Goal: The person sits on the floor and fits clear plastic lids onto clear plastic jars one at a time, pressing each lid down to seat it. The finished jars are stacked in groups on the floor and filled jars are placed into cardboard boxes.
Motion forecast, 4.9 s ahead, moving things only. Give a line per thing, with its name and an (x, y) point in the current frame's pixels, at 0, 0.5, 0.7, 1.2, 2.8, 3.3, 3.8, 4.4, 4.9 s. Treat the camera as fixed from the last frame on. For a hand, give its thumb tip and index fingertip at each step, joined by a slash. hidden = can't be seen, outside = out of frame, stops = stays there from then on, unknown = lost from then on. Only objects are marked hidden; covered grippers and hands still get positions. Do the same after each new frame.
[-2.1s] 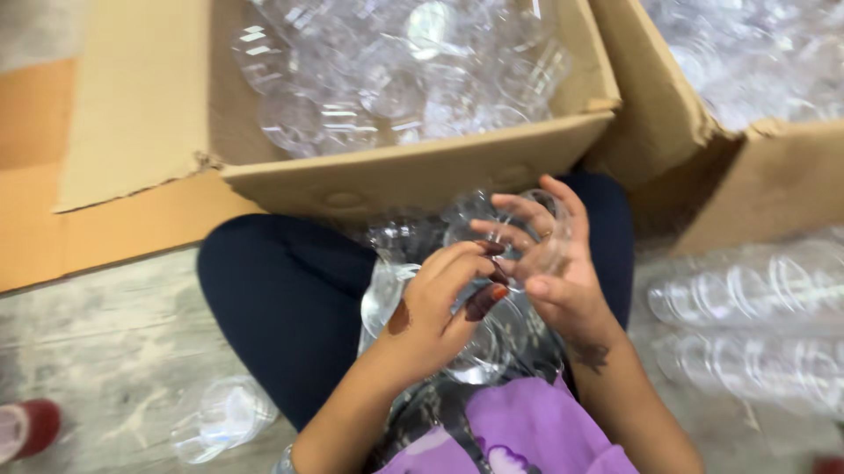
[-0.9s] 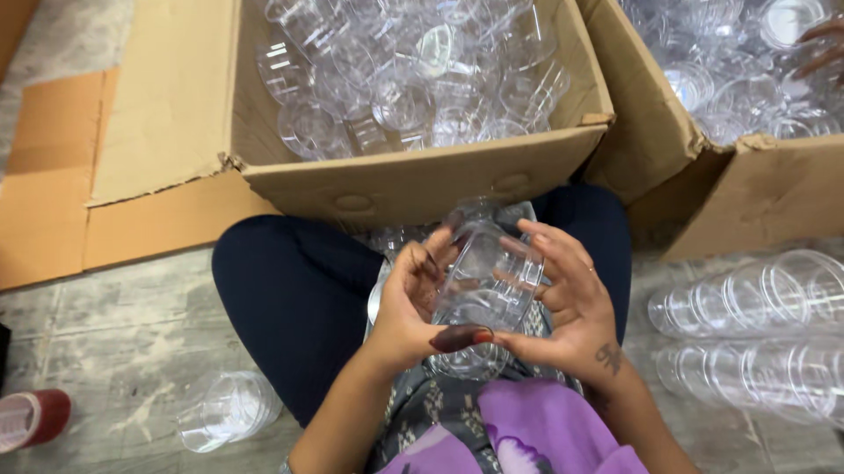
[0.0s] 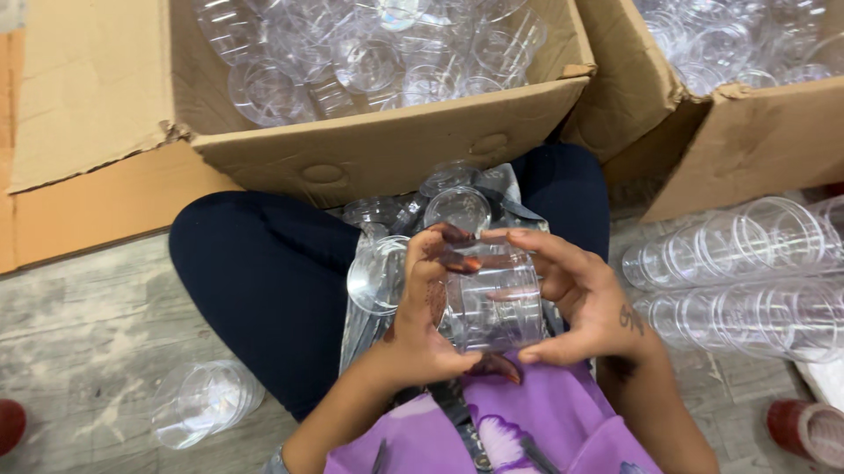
clear plastic lid: (527, 298) (539, 310) (544, 315) (544, 314) hidden (720, 376) stops
clear plastic jar: (491, 300) (501, 310) (505, 315) (510, 315) hidden (704, 374) stops
clear plastic lid: (458, 215) (458, 215) (458, 215) (458, 215) (458, 215) (458, 215) (429, 211) (493, 214) (479, 253)
clear plastic jar: (268, 91) (268, 91) (268, 91) (268, 91) (268, 91) (268, 91) (280, 110) (314, 75) (428, 231)
left hand: (496, 358)/(454, 258) (513, 395)/(468, 272) (514, 396)/(473, 283) (514, 373)/(476, 291) unknown
right hand: (531, 354)/(516, 236) (533, 374)/(528, 252) (540, 376)/(530, 254) (540, 378)/(528, 255) (633, 412)/(649, 388) (420, 257)/(427, 208) (421, 263)/(437, 207) (461, 263)/(510, 184) (455, 311)/(523, 201)

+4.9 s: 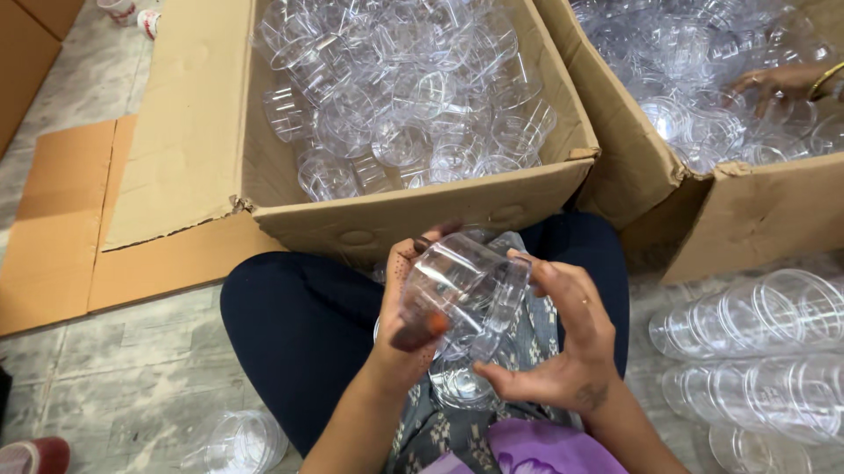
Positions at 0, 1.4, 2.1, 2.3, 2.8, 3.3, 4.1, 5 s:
clear plastic lid: (502, 307) (538, 351) (542, 405) (537, 423) (543, 439) (546, 431) (554, 455) (564, 453)
clear plastic jar: (456, 290) (502, 341) (511, 395) (509, 422) (530, 444) (538, 431) (545, 456) (560, 458)
left hand: (432, 324)/(428, 238) (523, 341)/(501, 277) (522, 463)/(496, 327) outside/(490, 340) outside/(496, 331) outside/(491, 323) outside/(512, 351) outside/(540, 366)
right hand: (482, 366)/(542, 264) (517, 403)/(537, 340) outside/(526, 368) outside/(511, 391) outside/(512, 395) outside/(522, 367) outside/(536, 394) outside/(559, 406)

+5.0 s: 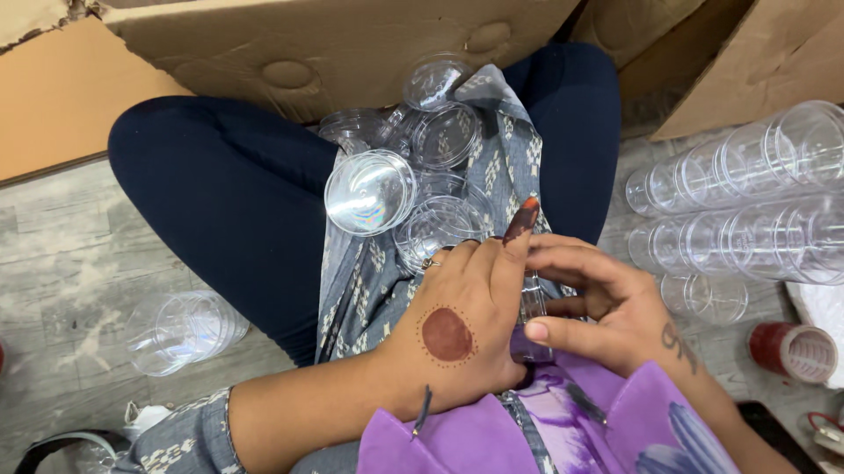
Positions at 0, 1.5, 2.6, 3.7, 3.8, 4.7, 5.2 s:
clear plastic lid: (535, 313) (540, 318) (740, 317) (743, 302) hidden hidden hidden
clear plastic jar: (525, 316) (521, 317) (714, 312) (725, 298) hidden hidden hidden
left hand: (516, 364)/(516, 224) (540, 374)/(511, 248) (542, 301)/(539, 187) (483, 230)/(464, 147) (483, 223)/(461, 141) (401, 10)/outside outside
right hand: (538, 333)/(531, 267) (546, 340)/(531, 269) (723, 297)/(737, 300) (786, 264)/(755, 259) (801, 231)/(756, 221) (746, 198)/(813, 156) (416, 281)/(416, 169)

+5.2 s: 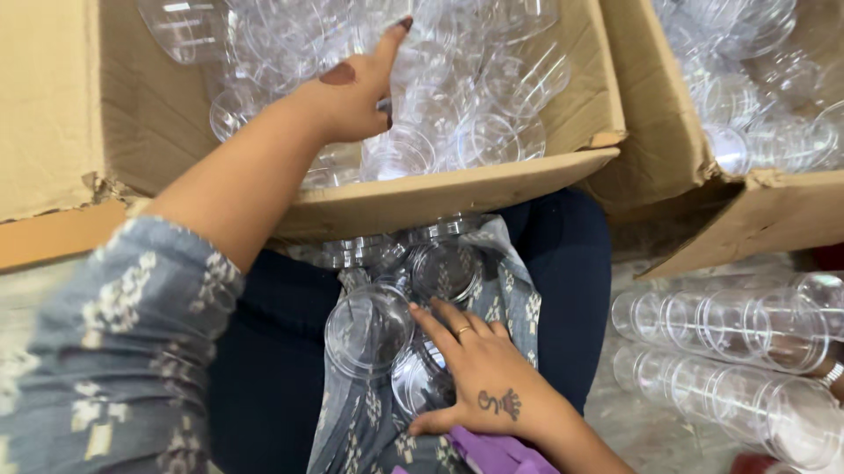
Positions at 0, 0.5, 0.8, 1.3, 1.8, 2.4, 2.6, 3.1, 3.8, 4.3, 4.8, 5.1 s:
clear plastic jar: (419, 86) (371, 130) (288, 313) outside outside outside outside outside (623, 361) (621, 376) (619, 395) (619, 395)
clear plastic lid: (430, 375) (526, 337) (540, 336) (518, 357) (528, 432) (526, 448) (658, 465) outside (639, 360) (634, 367) (628, 375) (623, 381)
clear plastic jar: hidden hidden hidden outside outside (427, 467) (422, 460) (463, 473) (429, 468) outside (417, 464) (429, 462)
clear plastic lid: hidden (440, 373) (440, 373) (440, 373) (440, 373) (440, 373) (440, 373) (440, 373) (440, 373) (440, 373) (440, 373) (509, 395)
clear plastic jar: hidden hidden hidden outside hidden hidden hidden (422, 441) (396, 440) (393, 459) (394, 438) (406, 436)
clear plastic jar: hidden hidden hidden outside hidden hidden hidden hidden (387, 439) (384, 462) hidden hidden
left hand: (385, 116)/(404, 14) (268, 74)/(261, 55) (161, 200)/(115, 154) outside/(398, 330) outside/(451, 362) outside/(457, 368) outside/(424, 397) outside/(465, 389) outside/(422, 371) outside/(408, 383) outside/(406, 367) outside/(422, 366)
right hand: (418, 432)/(422, 307) (526, 387)/(514, 278) (574, 370)/(524, 262) (575, 348)/(492, 285) outside/(505, 372) outside/(481, 391) outside/(635, 386) outside/(522, 448) (588, 373)/(615, 320) (585, 345)/(596, 310) (473, 414)/(479, 322) outside/(509, 352)

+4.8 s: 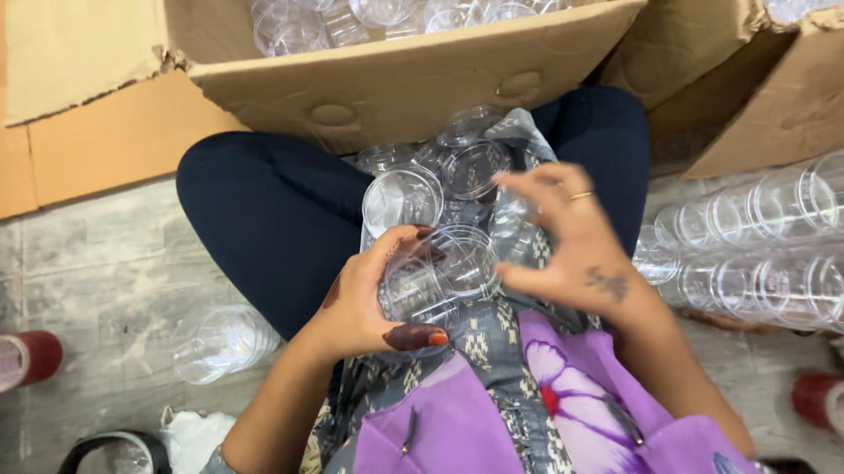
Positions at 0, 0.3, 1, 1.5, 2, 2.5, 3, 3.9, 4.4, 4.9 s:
clear plastic jar: (435, 287) (445, 283) (469, 299) (664, 259) (674, 258) stops
clear plastic lid: (464, 261) (530, 255) (507, 296) (687, 256) stops
clear plastic jar: (419, 292) (430, 289) (408, 306) (392, 320) (399, 305) (417, 300) (465, 286) (476, 304) (493, 327) (694, 261)
clear plastic lid: hidden hidden hidden (462, 261) (462, 261) (529, 208) (574, 209) (512, 301) (541, 324) (721, 260)
clear plastic jar: hidden hidden hidden (383, 324) (383, 309) (396, 304) (442, 292) (450, 305) (460, 326) (347, 271)
left hand: (442, 340)/(431, 236) (458, 343)/(446, 234) (486, 362)/(458, 241) (370, 391)/(395, 250) (381, 364)/(398, 245) (409, 367)/(415, 242) (472, 348)/(468, 249) (480, 355)/(469, 248) (468, 391)/(471, 258) (358, 336)/(336, 191)
right hand: (495, 278)/(500, 185) (513, 313)/(524, 191) (507, 354)/(471, 236) (660, 299)/(673, 229) (491, 284)/(485, 217) (542, 213)/(551, 178) (551, 246)/(587, 159) (522, 361)/(485, 259) (530, 391)/(510, 294) (691, 298)/(700, 226)

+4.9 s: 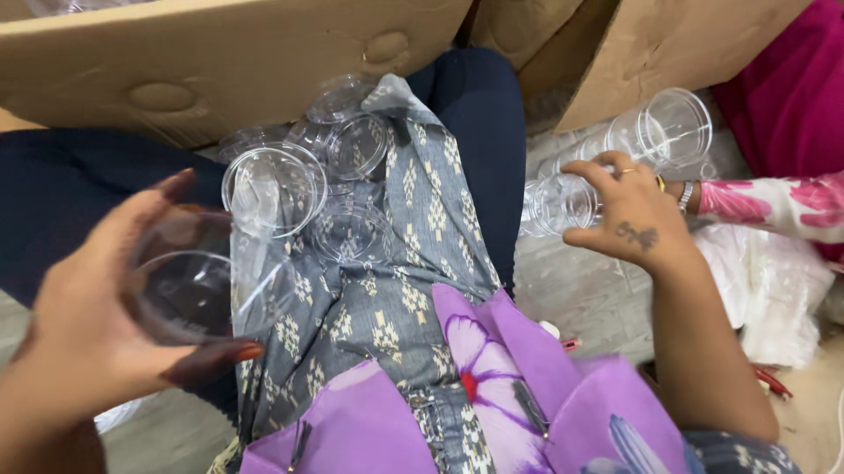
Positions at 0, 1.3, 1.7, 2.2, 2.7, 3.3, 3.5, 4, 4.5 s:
clear plastic jar: (211, 283) (377, 255) (385, 227) (424, 230) (481, 136) (544, 189) (569, 196) (599, 190) (609, 188)
clear plastic lid: hidden (417, 233) (427, 220) (461, 221) (511, 129) (566, 183) (594, 187) (618, 184) (623, 183)
left hand: (241, 355)/(176, 190) (402, 325)/(369, 196) (426, 294)/(376, 167) (460, 273)/(406, 182) (516, 190)/(446, 60) (570, 284)/(575, 148) (563, 302)/(580, 146) (547, 286)/(534, 150) (486, 276)/(489, 192)
right hand: (574, 238)/(571, 172) (414, 293)/(437, 243) (444, 308)/(446, 183) (458, 298)/(470, 182) (519, 130)/(491, 74) (589, 152)/(532, 111) (594, 171)/(560, 109) (566, 186)/(616, 129) (524, 244)/(572, 193)

